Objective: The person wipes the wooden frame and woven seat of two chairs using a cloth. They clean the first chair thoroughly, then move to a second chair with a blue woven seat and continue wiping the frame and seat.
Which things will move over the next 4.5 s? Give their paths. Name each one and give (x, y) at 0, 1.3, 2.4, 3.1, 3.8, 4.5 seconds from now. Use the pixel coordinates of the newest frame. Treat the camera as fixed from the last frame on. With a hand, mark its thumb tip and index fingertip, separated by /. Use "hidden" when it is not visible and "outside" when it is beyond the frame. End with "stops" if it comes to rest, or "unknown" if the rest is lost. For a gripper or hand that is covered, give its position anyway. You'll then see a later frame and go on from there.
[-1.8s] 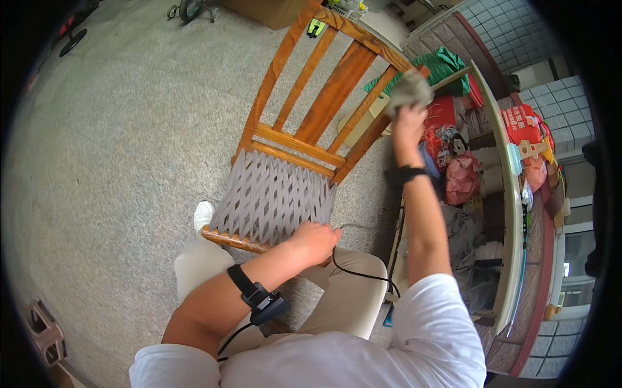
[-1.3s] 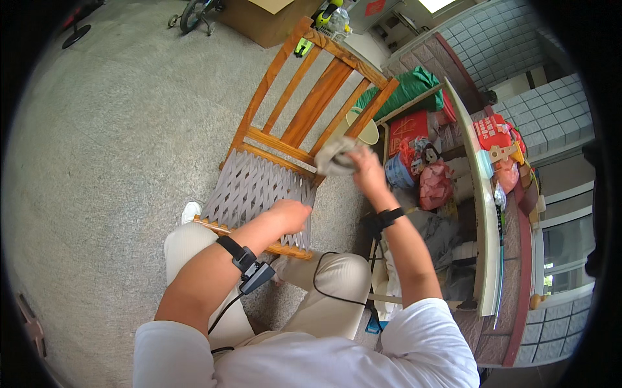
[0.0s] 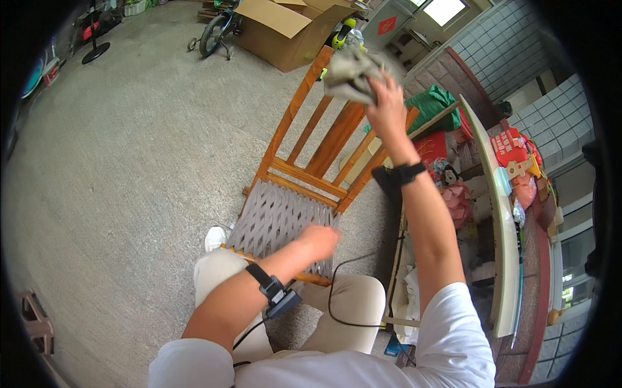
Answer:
grey-beige cleaning cloth: (354, 76) (329, 79) (395, 110) (362, 129) (310, 172) (328, 186)
left hand: (329, 254)/(330, 238) (325, 267)/(330, 254) (323, 271)/(331, 253) (329, 269)/(335, 251) (330, 268)/(339, 247) (330, 271)/(338, 253)
right hand: (373, 99)/(366, 80) (351, 89)/(343, 81) (398, 132)/(400, 117) (376, 147)/(379, 125) (323, 185)/(316, 174) (335, 198)/(328, 190)

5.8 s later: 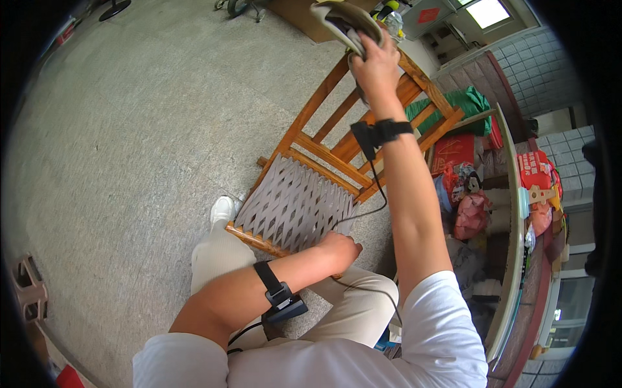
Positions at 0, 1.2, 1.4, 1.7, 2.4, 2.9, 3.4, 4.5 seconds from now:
grey-beige cleaning cloth: (350, 24) (299, 134) (293, 130) (316, 160) (284, 123) (317, 177) (322, 199) (256, 239)
left hand: (344, 262)/(353, 249) (347, 266)/(352, 261) (336, 265)/(340, 259) (344, 267)/(351, 259) (340, 265)/(346, 259) (339, 273)/(344, 261) (327, 311)/(333, 306) (303, 329)/(309, 321)
right hand: (358, 59)/(358, 39) (325, 146)/(315, 134) (299, 144)/(287, 132) (333, 171)/(324, 162) (304, 137)/(296, 127) (332, 197)/(324, 182) (343, 225)/(336, 201) (266, 253)/(257, 245)

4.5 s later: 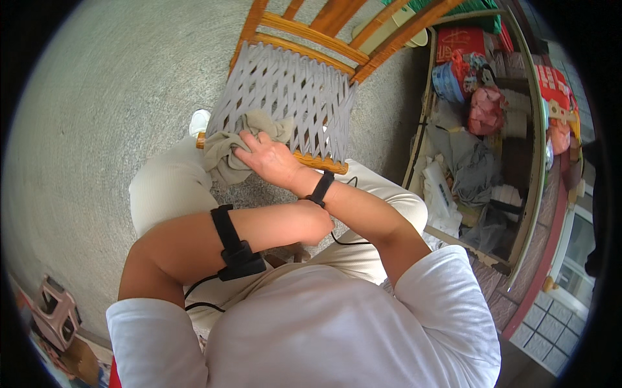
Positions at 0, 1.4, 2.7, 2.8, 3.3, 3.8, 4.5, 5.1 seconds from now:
grey-beige cleaning cloth: (238, 145) (355, 75) outside outside outside outside outside (368, 30)
left hand: (311, 241)/(317, 230) (326, 203)/(333, 195) (321, 207)/(333, 192) (321, 203)/(331, 191) (316, 199)/(329, 188) (309, 201)/(325, 182) (313, 190)/(324, 172) (314, 205)/(332, 186)
right hand: (254, 159)/(241, 152) (368, 92)/(368, 71) outside outside outside outside outside (372, 56)/(372, 51)

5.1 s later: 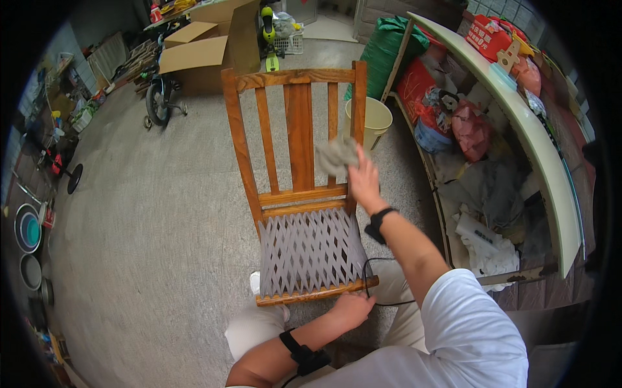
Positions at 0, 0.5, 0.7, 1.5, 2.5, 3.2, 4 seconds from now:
grey-beige cleaning cloth: (338, 155) (331, 111) (319, 92) (282, 76) (240, 94) (259, 176) (277, 188)
left hand: (363, 317)/(372, 297) (366, 314)/(374, 295) (366, 315)/(375, 295) (369, 311)/(376, 294) (367, 306)/(374, 293) (368, 301)/(373, 291) (364, 308)/(374, 292)
right hand: (353, 175)/(351, 171) (351, 125)/(346, 107) (333, 102)/(327, 88) (304, 93)/(290, 72) (275, 111)/(258, 104) (277, 169)/(264, 159) (282, 202)/(277, 196)

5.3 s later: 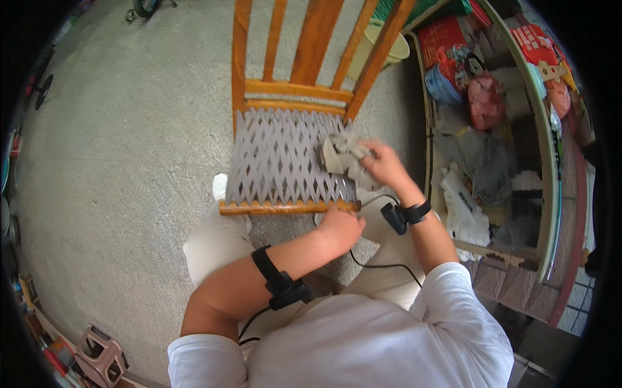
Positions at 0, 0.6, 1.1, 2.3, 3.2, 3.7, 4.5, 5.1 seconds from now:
grey-beige cleaning cloth: (347, 158) (561, 153) (426, 129) (330, 125) (330, 119) (340, 131) (298, 117) (265, 129)
left hand: (346, 231)/(354, 220) (341, 224)/(346, 211) (336, 232)/(338, 214) (343, 239)/(349, 219) (346, 232)/(352, 223) (352, 230)/(359, 218) (347, 236)/(351, 227) (347, 241)/(350, 233)
right hand: (362, 160)/(356, 142) (583, 162)/(586, 146) (442, 133)/(445, 107) (330, 121)/(337, 109) (338, 118)/(338, 110) (359, 140)/(357, 131) (304, 121)/(308, 106) (257, 115)/(250, 100)

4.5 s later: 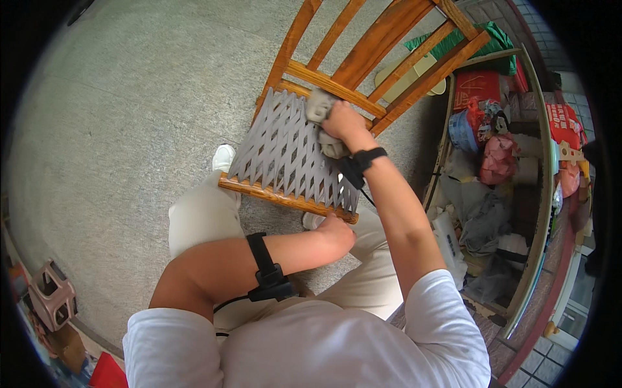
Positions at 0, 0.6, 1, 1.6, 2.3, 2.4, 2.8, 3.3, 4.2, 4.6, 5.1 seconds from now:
grey-beige cleaning cloth: (324, 114) (288, 115) (301, 109) (276, 127) (403, 96) (426, 80) (387, 114) (444, 52) (415, 79) (382, 114) (237, 182)
left hand: (336, 245)/(342, 237) (335, 249)/(339, 243) (339, 247)/(343, 239) (344, 242)/(348, 237) (342, 240)/(350, 230) (341, 240)/(350, 230) (342, 240)/(350, 230) (341, 241)/(350, 230) (340, 246)/(348, 236) (340, 248)/(347, 239) (309, 291)/(317, 285)
right hand: (329, 121)/(337, 108) (286, 99)/(283, 82) (306, 107)/(298, 94) (271, 115)/(267, 106) (407, 101)/(413, 87) (425, 87)/(433, 73) (382, 121)/(384, 115) (431, 67)/(444, 51) (413, 94)/(436, 76) (379, 135)/(394, 113) (247, 202)/(225, 189)

